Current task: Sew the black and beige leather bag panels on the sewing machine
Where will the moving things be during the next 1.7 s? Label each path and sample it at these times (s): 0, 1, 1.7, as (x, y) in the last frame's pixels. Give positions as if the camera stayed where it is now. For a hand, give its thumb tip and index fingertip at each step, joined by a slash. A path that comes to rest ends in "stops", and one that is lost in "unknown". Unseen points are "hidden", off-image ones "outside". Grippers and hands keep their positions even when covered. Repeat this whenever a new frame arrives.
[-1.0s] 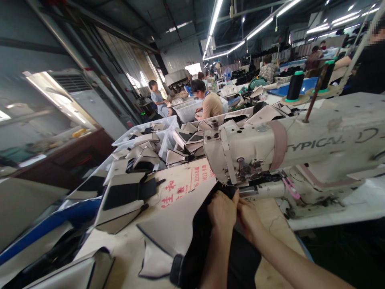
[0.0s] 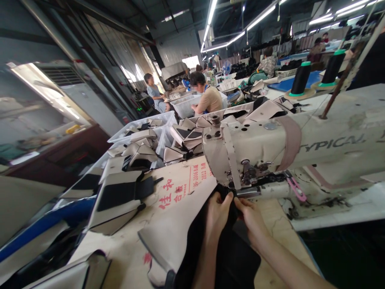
right hand: (234, 199)/(232, 205) (234, 199)/(234, 210) (238, 199)/(240, 212)

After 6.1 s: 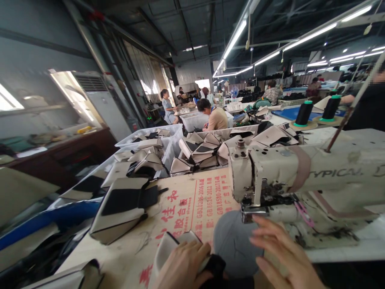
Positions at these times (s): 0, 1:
left hand: (211, 276)/(210, 263) (204, 238)/(211, 228)
right hand: (269, 257)/(264, 238) (236, 233)/(230, 228)

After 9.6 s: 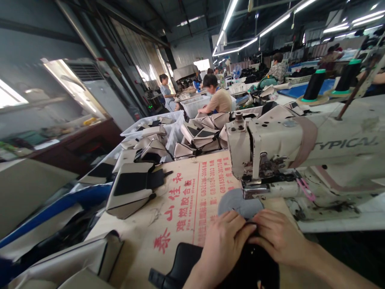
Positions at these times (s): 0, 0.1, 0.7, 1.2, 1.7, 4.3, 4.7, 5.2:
black and beige leather bag with buckle strap: (238, 267) (239, 264) (234, 256) (231, 256) (232, 253) (195, 187) (199, 192) (202, 186)
left hand: (252, 229)/(247, 238) (247, 216)/(243, 235) (246, 211)/(240, 225) (239, 222)/(246, 211) (238, 216)/(245, 215) (241, 204)/(238, 210) (245, 189)/(235, 198) (237, 184)/(237, 189)
right hand: (253, 239)/(255, 240) (251, 237)/(257, 241) (251, 224)/(249, 222) (250, 215)/(251, 218) (250, 213)/(248, 217) (248, 190)/(239, 194) (247, 191)/(240, 195) (245, 189)/(237, 193)

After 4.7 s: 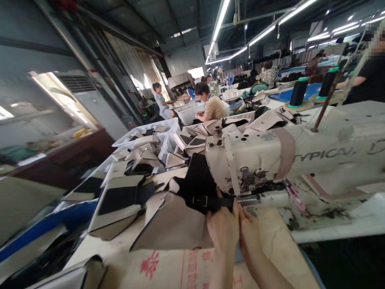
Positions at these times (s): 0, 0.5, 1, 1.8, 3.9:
black and beige leather bag with buckle strap: (186, 210) (190, 203) (190, 207) (191, 201) (196, 204)
left hand: (235, 204)/(226, 214) (227, 198)/(228, 202) (228, 198)/(229, 205) (226, 196)/(228, 202) (225, 196)/(228, 201)

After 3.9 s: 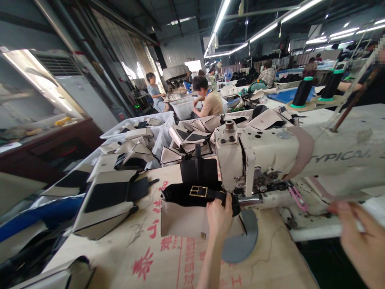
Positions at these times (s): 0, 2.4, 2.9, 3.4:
black and beige leather bag with buckle strap: (196, 202) (196, 195) (196, 196) (146, 249)
left hand: (227, 195)/(229, 200) (232, 209)/(228, 203) (222, 212)/(218, 196) (184, 247)/(184, 232)

